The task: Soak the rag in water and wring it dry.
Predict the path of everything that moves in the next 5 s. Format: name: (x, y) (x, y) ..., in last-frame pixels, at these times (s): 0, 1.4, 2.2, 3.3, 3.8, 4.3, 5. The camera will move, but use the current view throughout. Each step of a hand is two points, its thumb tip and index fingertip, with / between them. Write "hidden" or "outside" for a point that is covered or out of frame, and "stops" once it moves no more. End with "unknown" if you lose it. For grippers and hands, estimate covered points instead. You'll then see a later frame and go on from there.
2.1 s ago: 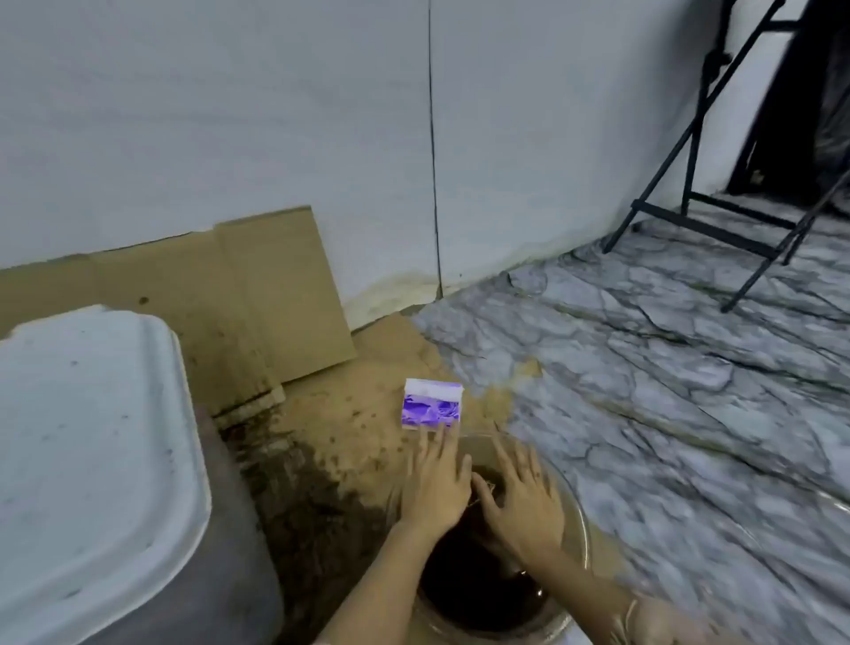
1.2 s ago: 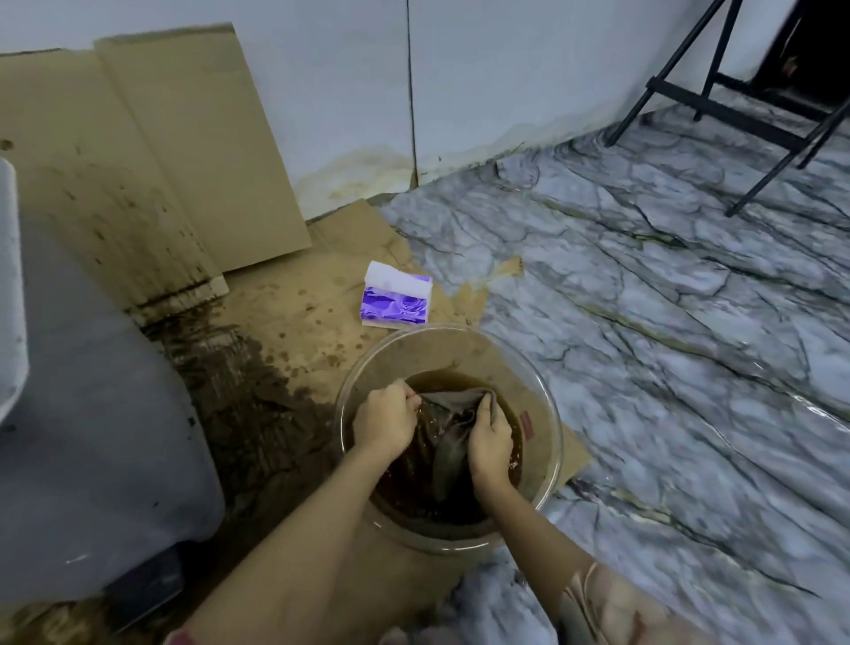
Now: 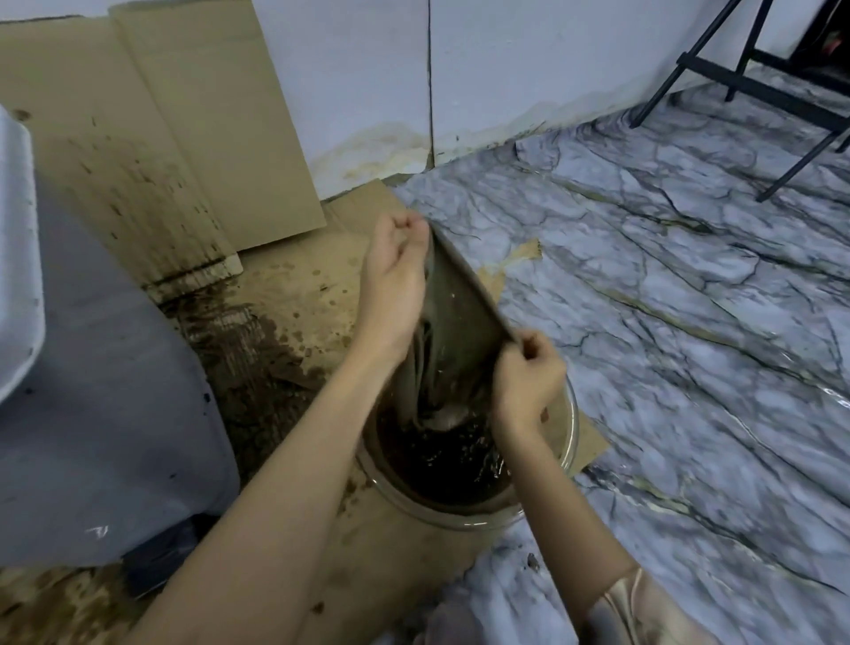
olive-gray rag: (452, 332) (450, 389) (474, 296) (462, 362) (456, 382) (451, 397) (438, 373)
left hand: (420, 224)/(428, 234) (421, 379)/(423, 367) (461, 379)/(457, 344) (443, 322)/(469, 336) unknown
right hand: (510, 356)/(498, 343) (475, 375)/(470, 350) (540, 246)/(519, 243) (447, 339)/(438, 332) unknown

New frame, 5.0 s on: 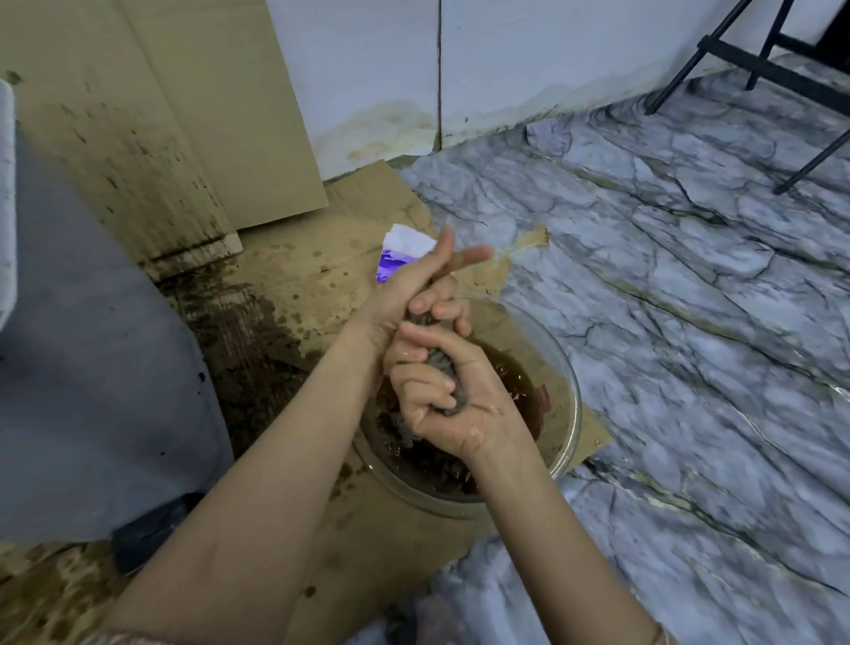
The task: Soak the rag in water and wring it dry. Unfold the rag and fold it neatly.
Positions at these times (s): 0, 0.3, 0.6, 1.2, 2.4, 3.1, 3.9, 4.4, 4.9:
olive-gray rag: (438, 356) (444, 372) (444, 385) (432, 381) hidden hidden hidden hidden hidden
left hand: (448, 233)/(493, 262) (468, 294)/(480, 332) (446, 301)/(459, 340) (482, 327)/(456, 332) unknown
right hand: (387, 342)/(413, 351) (411, 404)/(426, 395) (409, 375)/(411, 380) (412, 383)/(430, 369) unknown

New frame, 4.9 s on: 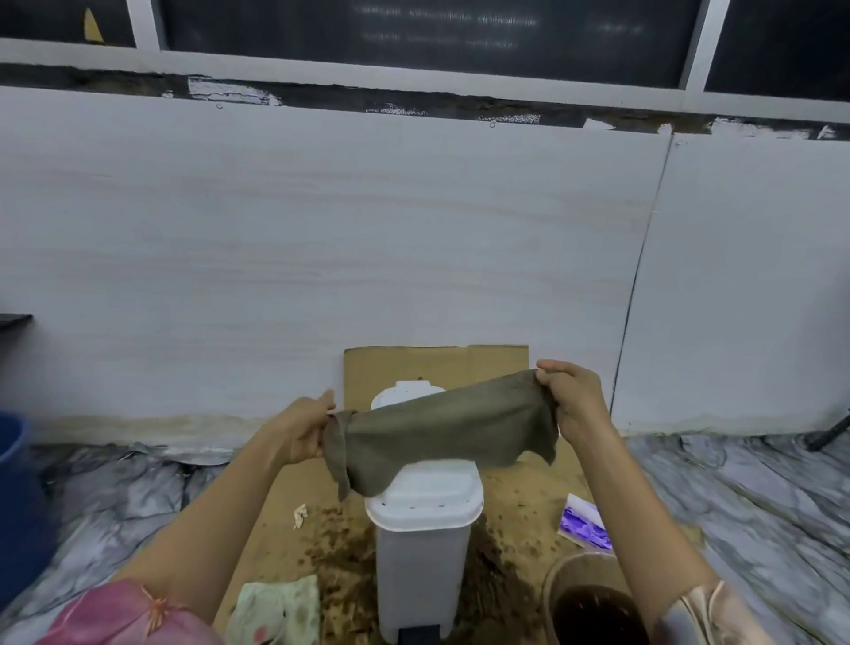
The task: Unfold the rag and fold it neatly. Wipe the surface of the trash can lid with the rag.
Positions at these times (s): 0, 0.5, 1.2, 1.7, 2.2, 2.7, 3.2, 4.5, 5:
olive-gray rag: (445, 428) (456, 437) (446, 445) (446, 425) (458, 453) (487, 410) (465, 386) (435, 473) (425, 423)
left hand: (340, 391)/(347, 415) (323, 419)/(331, 433) (307, 397)/(323, 394) (337, 378)/(329, 380) (390, 376)/(385, 382) (486, 354)/(489, 338) (400, 316)/(425, 306) (407, 405)/(397, 395) (402, 409)/(398, 406)
right hand: (539, 381)/(535, 368) (560, 380)/(554, 366) (562, 389)/(562, 393) (566, 393)/(563, 392) (526, 393)/(534, 403) (485, 359)/(493, 345) (521, 359)/(521, 343) (428, 436)/(453, 410) (405, 419)/(415, 398)

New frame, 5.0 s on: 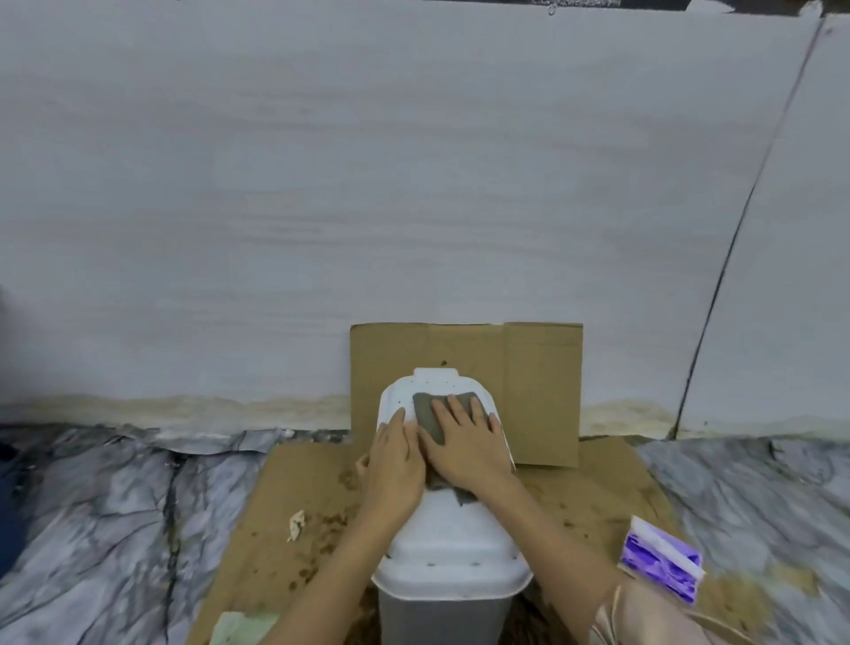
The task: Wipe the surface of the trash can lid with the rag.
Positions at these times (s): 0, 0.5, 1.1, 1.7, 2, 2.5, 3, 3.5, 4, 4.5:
olive-gray rag: (449, 432) (493, 470) (474, 408) (444, 461) (439, 430) (426, 414) (447, 450) (433, 436) (428, 429) (484, 465)
gray pedal trash can with white lid: (446, 525) (446, 525) (428, 524) (383, 526) (375, 526) (378, 524) (448, 531) (446, 525) (445, 515) (506, 533)
left hand: (416, 417)/(412, 409) (404, 447)/(403, 415) (403, 444)/(406, 417) (345, 445)/(355, 422) (337, 445)/(348, 419) (335, 449)/(343, 421) (388, 441)/(390, 428) (350, 422)/(340, 424) (446, 384)/(384, 394) (487, 439)/(466, 399)
right hand: (420, 427)/(435, 396) (488, 451)/(480, 449) (459, 387)/(461, 380) (441, 429)/(431, 424) (430, 406)/(432, 388) (412, 402)/(426, 379) (412, 436)/(399, 411) (393, 423)/(384, 403) (464, 393)/(458, 390) (510, 411)/(511, 398)

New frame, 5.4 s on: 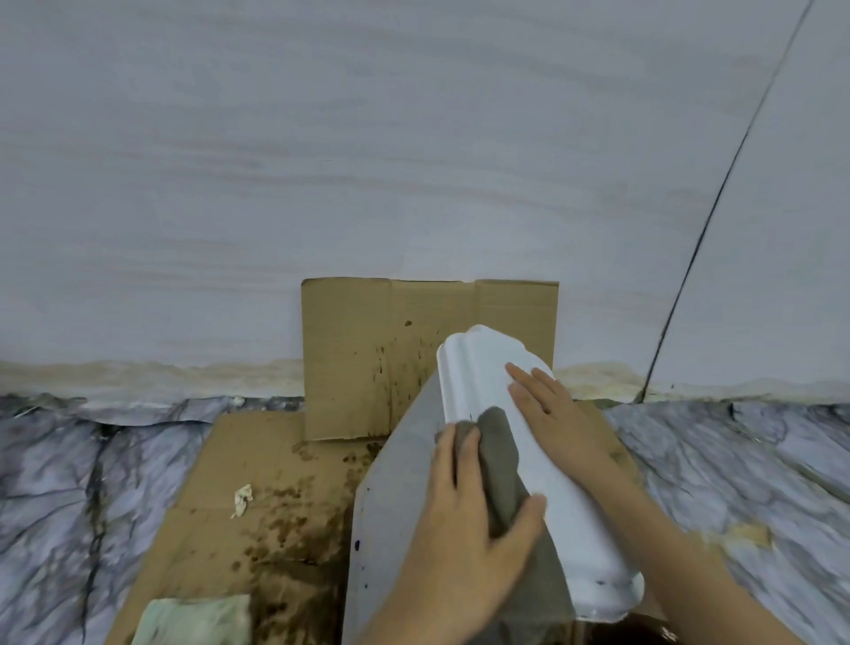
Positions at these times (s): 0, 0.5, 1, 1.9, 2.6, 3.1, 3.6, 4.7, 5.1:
olive-gray rag: (507, 512) (454, 453) (437, 360) (455, 503) (421, 446) (435, 371) (461, 436) (324, 586) (343, 593)
gray pedal trash can with white lid: (478, 499) (488, 510) (486, 502) (488, 495) (469, 501) (482, 506) (495, 508) (420, 508) (395, 509)
left hand: (537, 480)/(480, 406) (435, 423)/(478, 408) (428, 340)/(455, 338) (455, 548)/(477, 481) (421, 439)/(448, 408) (431, 345)/(456, 333) (459, 411)/(491, 401) (308, 537)/(338, 483) (337, 627)/(343, 555)
right hand: (512, 393)/(505, 369) (519, 391)/(511, 367) (515, 388)/(508, 365) (490, 385)/(485, 360) (478, 381)/(474, 356) (507, 388)/(494, 363) (525, 391)/(512, 367) (432, 417)/(436, 394) (419, 430)/(419, 397)

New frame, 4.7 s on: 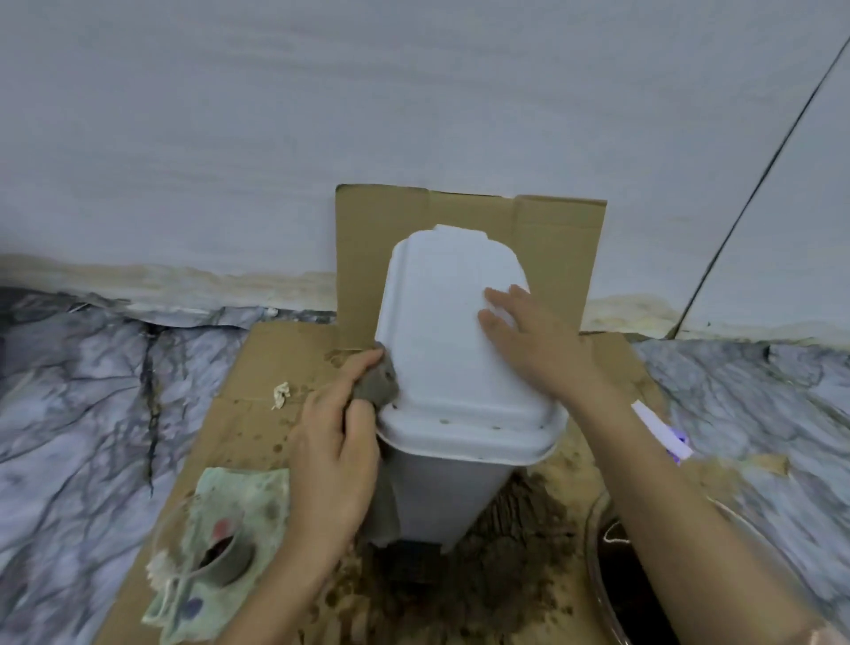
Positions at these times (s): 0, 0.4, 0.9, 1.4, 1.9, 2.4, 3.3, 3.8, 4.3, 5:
olive-gray rag: (377, 432) (395, 439) (369, 409) (404, 401) (410, 385) (433, 376) (433, 374) (445, 401) (521, 423) (500, 439)
gray pedal trash can with white lid: (458, 392) (436, 390) (437, 389) (442, 388) (437, 390) (433, 392) (433, 392) (434, 391) (433, 392) (444, 393)
left hand: (362, 390)/(390, 345) (390, 465)/(394, 409) (356, 419)/(367, 371) (395, 349)/(386, 313) (389, 271)/(427, 272) (370, 265)/(421, 266) (316, 269)/(400, 274) (390, 283)/(399, 282) (388, 286)/(406, 266) (383, 298)/(402, 271)
right hand: (478, 305)/(479, 290) (464, 315)/(463, 288) (461, 315)/(455, 290) (469, 316)/(454, 293) (353, 425)/(383, 320) (374, 414)/(396, 326) (364, 406)/(413, 345) (385, 451)/(415, 371) (520, 400)/(530, 342) (472, 465)/(469, 428)

